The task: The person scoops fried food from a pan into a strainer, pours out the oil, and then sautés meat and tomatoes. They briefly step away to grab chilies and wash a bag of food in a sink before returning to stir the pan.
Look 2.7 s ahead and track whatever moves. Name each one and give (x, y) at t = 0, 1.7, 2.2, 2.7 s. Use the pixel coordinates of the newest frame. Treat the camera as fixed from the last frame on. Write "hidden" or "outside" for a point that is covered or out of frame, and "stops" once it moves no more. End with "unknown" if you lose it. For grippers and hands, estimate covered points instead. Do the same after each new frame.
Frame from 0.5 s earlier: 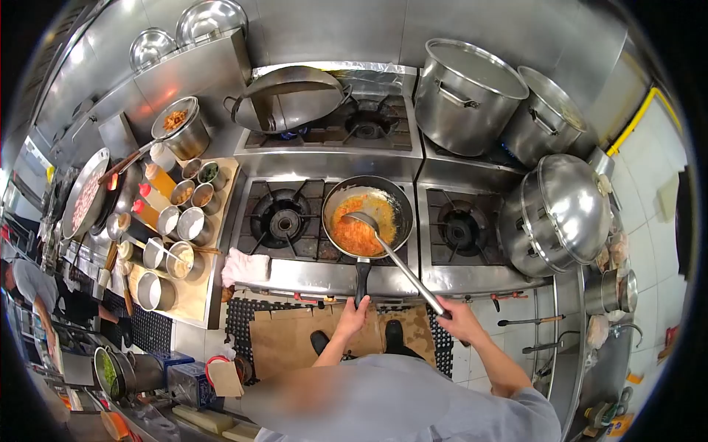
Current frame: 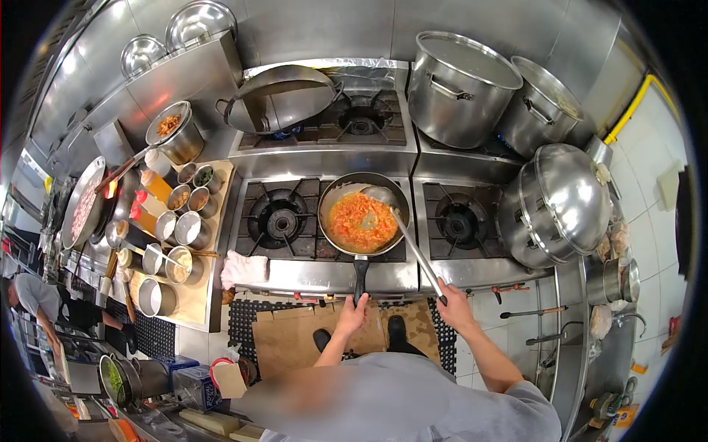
long metal ladle: (408, 239) hidden hidden (396, 265)

